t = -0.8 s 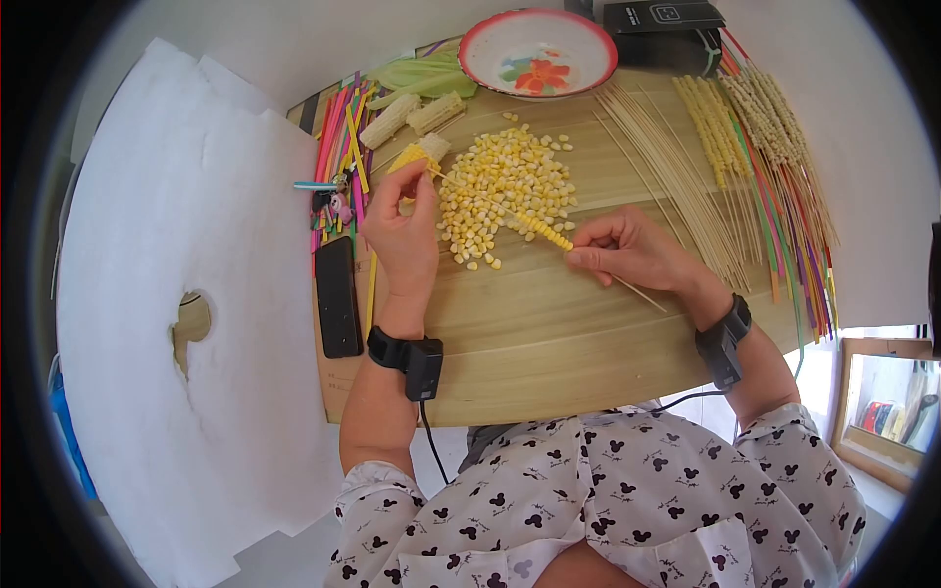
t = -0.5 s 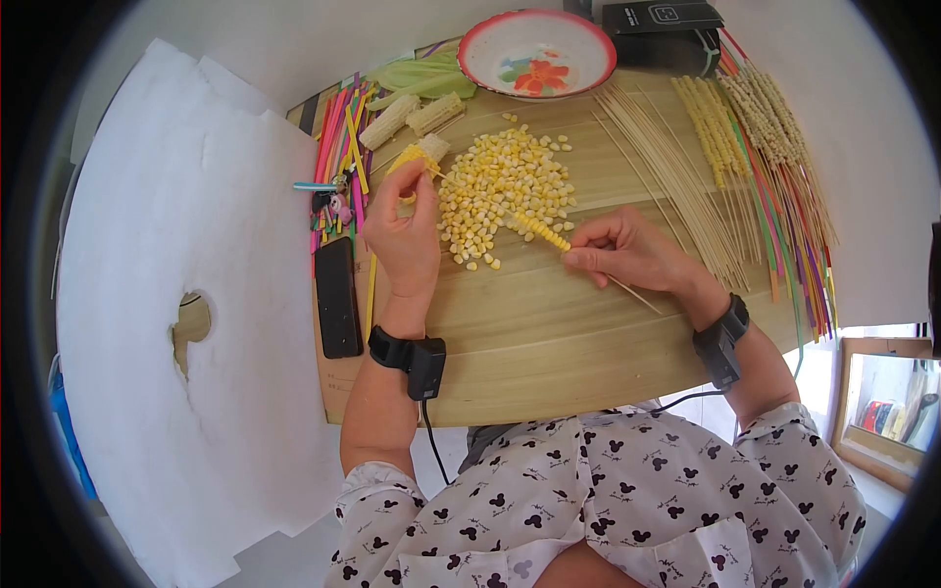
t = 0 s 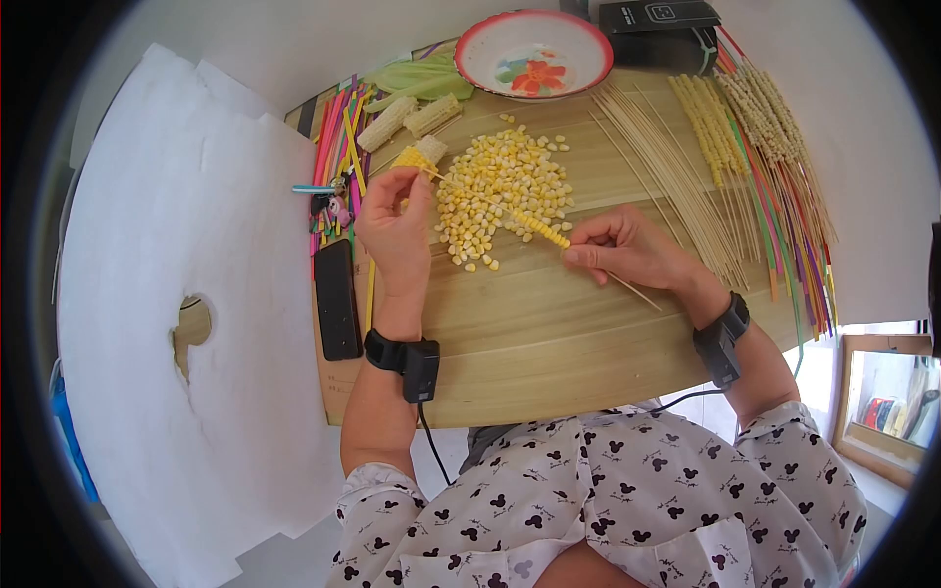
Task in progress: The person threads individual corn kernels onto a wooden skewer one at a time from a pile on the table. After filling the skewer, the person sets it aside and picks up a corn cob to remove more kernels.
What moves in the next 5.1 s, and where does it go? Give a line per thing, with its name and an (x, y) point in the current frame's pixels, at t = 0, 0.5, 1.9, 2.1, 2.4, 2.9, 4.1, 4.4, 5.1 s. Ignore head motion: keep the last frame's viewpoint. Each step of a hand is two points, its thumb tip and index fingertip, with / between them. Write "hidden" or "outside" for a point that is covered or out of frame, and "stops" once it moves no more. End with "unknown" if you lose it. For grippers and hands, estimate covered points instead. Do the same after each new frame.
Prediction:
wooden skewer threaded with corn kernels: (543, 231) (543, 231) (558, 212) (563, 204) (563, 205) (561, 209) (540, 227) stops
yellow corn kernel: hidden hidden hidden hidden hidden (509, 218) (417, 165) stops
left hand: (423, 178)/(414, 171) (426, 179)/(417, 170) (500, 207)/(499, 190) (491, 203)/(492, 193) (504, 228)/(506, 216) (505, 228)/(505, 216) (413, 177)/(408, 164) stops
right hand: (568, 259)/(582, 273) (570, 257)/(582, 271) (573, 238)/(578, 255) (576, 228)/(579, 246) (575, 228)/(579, 245) (575, 233)/(578, 249) (568, 256)/(579, 271) stops

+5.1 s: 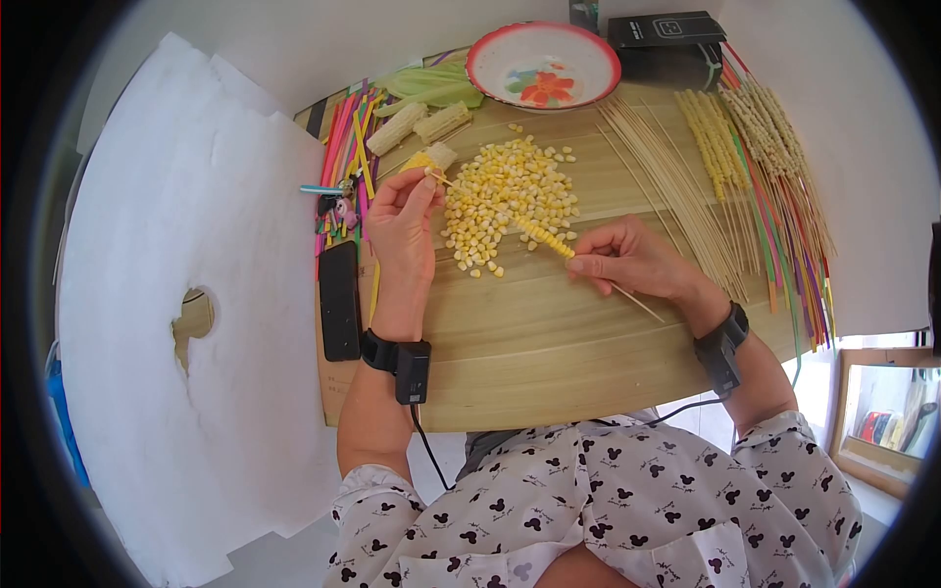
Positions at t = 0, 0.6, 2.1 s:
yellow corn kernel: (431, 172) (425, 168) (464, 183)
left hand: (429, 181)/(420, 169) (417, 176)/(420, 165) (446, 185)/(455, 181)

